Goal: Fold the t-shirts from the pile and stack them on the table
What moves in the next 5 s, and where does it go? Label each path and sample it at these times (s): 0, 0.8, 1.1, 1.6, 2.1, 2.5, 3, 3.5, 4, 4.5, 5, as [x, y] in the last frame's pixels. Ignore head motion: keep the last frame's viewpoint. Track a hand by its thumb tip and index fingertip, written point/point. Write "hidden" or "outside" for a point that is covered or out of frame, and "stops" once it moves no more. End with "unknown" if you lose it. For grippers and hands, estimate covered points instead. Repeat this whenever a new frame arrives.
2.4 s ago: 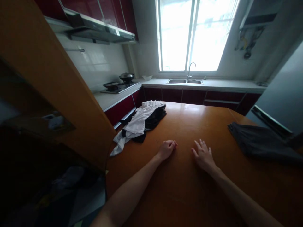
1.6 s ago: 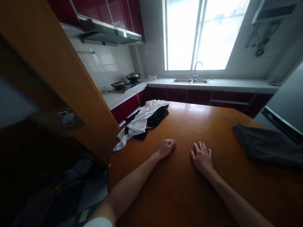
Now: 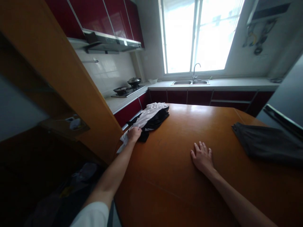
white t-shirt: [149, 114] [183, 130] [185, 133] [190, 138] [189, 139] [188, 139] [171, 128] [175, 119] [220, 167] [207, 159] [212, 185]
left hand: [140, 128]/[139, 128] [197, 144]/[198, 138] [158, 128]/[160, 120] [159, 139]/[160, 138] [161, 116]/[161, 115] [168, 115]/[167, 111] [157, 105]/[158, 102] [196, 120]/[204, 115] [188, 157]/[192, 145] [163, 143]/[166, 139] [158, 134]/[160, 130]
right hand: [193, 150]/[196, 144] [246, 159]/[241, 154] [208, 173]/[203, 161] [239, 166]/[235, 167] [222, 161]/[220, 158] [218, 168]/[221, 161] [194, 129]/[196, 125] [214, 120]/[204, 125] [265, 192]/[265, 181] [273, 193]/[267, 189] outside

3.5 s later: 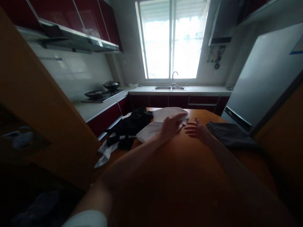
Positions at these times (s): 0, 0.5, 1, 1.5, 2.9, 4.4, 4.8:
white t-shirt: [160, 123] [201, 161] [190, 155] [197, 178] [193, 176] [189, 187] [187, 193]
left hand: [180, 122]/[186, 116] [175, 157]/[177, 145] [151, 147]/[152, 143] [144, 139]/[146, 135] [124, 125]/[120, 126] unknown
right hand: [193, 121]/[186, 126] [232, 174]/[232, 165] [237, 172]/[234, 171] [267, 184]/[259, 177] [246, 175]/[242, 172] outside [201, 145]/[198, 144]

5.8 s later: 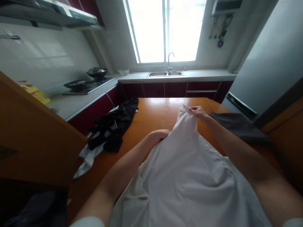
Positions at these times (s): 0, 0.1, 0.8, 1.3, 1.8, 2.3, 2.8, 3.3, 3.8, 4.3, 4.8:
white t-shirt: [187, 177] [188, 177] [183, 170] [183, 162] [181, 159] [176, 154] [176, 154] [178, 152] [174, 153] [172, 154] [172, 160]
left hand: [176, 140]/[176, 140] [177, 140]/[178, 139] [149, 118]/[146, 116] [154, 114]/[154, 116] unknown
right hand: [186, 108]/[187, 111] [189, 107]/[190, 110] [201, 106]/[202, 106] [196, 108]/[197, 107] [200, 100]/[198, 98] [187, 112]/[187, 108] [211, 167]/[205, 161] [226, 203]/[217, 194] [229, 211]/[218, 198] outside outside

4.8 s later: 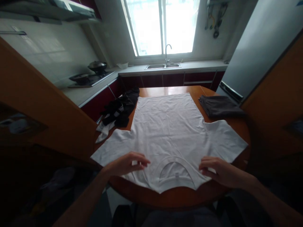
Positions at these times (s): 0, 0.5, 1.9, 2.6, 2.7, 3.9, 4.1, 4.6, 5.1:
white t-shirt: [169, 136] [169, 136] [169, 136] [169, 136] [169, 136] [169, 136] [169, 136] [164, 124] [164, 123]
left hand: [145, 165]/[150, 163] [145, 106]/[145, 103] [163, 104]/[162, 99] [162, 158]/[167, 144] [163, 155]/[167, 142] [174, 131]/[177, 125] stops
right hand: [201, 168]/[203, 173] [185, 104]/[182, 102] [173, 102]/[175, 97] [180, 157]/[176, 143] [181, 154]/[177, 142] [196, 124]/[203, 119] [199, 123]/[203, 118] [238, 137]/[240, 138] [198, 129]/[195, 126]

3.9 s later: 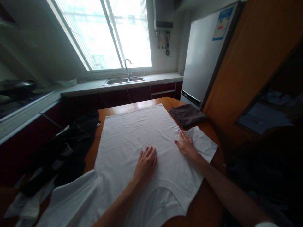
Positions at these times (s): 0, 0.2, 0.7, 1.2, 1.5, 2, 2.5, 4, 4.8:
white t-shirt: [140, 154] [140, 154] [141, 151] [141, 153] [142, 152] [142, 154] [148, 152] [145, 152] [152, 158]
left hand: [155, 157]/[156, 149] [155, 158]/[157, 149] [155, 157]/[157, 149] [156, 157]/[157, 149] [155, 157]/[157, 149] [160, 161]/[166, 154] [166, 153]/[180, 145] [165, 135]/[164, 132] [168, 167]/[167, 170]
right hand: [176, 141]/[180, 132] [178, 139]/[180, 132] [212, 141]/[213, 142] [180, 152]/[176, 148] [190, 136]/[186, 136] [181, 129]/[177, 128] [199, 152]/[196, 153] [209, 157]/[203, 151] [175, 141]/[176, 131]

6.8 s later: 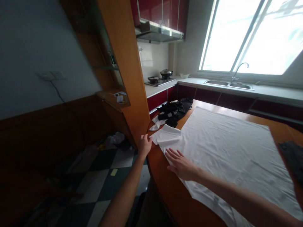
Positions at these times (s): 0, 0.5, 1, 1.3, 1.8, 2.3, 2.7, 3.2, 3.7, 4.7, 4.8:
left hand: [151, 138]/[149, 135] [153, 137]/[151, 138] [182, 133]/[185, 131] [196, 152]/[202, 148] [198, 157]/[204, 158] [176, 156]/[180, 151] [166, 157]/[170, 154] [167, 156]/[169, 154] [167, 156]/[168, 155] [166, 151]/[169, 150] [169, 144]/[173, 142]
right hand: [168, 169]/[164, 154] [168, 163]/[164, 153] [193, 129]/[189, 129] [195, 135]/[194, 133] [198, 135]/[194, 127] [186, 131]/[184, 130] [185, 129]/[184, 131] [184, 129]/[185, 131] [199, 140]/[200, 142] [203, 157]/[203, 154] [204, 155]/[203, 153]

